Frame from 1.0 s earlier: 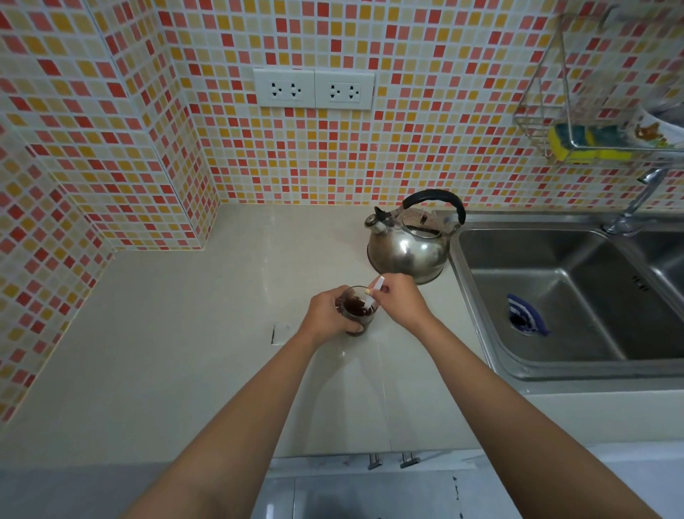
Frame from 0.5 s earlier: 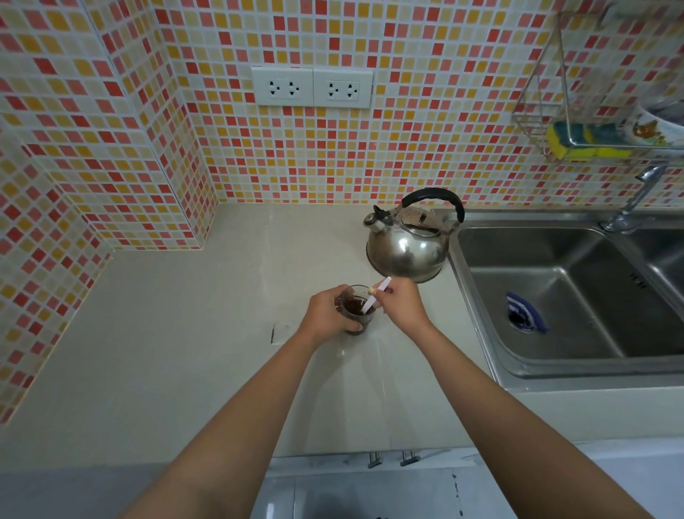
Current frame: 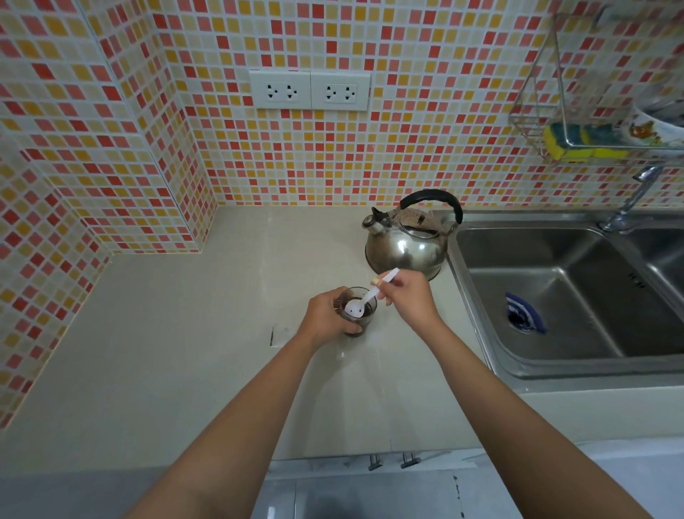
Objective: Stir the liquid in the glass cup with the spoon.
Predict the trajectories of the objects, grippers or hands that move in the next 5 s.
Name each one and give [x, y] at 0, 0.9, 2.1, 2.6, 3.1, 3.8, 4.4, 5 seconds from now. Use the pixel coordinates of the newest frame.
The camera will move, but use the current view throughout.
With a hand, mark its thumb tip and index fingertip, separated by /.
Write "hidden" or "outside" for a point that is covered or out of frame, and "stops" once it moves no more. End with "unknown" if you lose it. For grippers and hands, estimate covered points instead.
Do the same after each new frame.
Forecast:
left hand: [358, 333]/[355, 310] [360, 333]/[357, 307] [359, 334]/[359, 305] [361, 334]/[358, 298] stops
right hand: [378, 281]/[375, 284] [365, 296]/[363, 301] [360, 295]/[360, 300] [365, 292]/[362, 299] [360, 296]/[359, 302] [371, 276]/[369, 281] [368, 290]/[364, 295] [379, 295]/[379, 301]

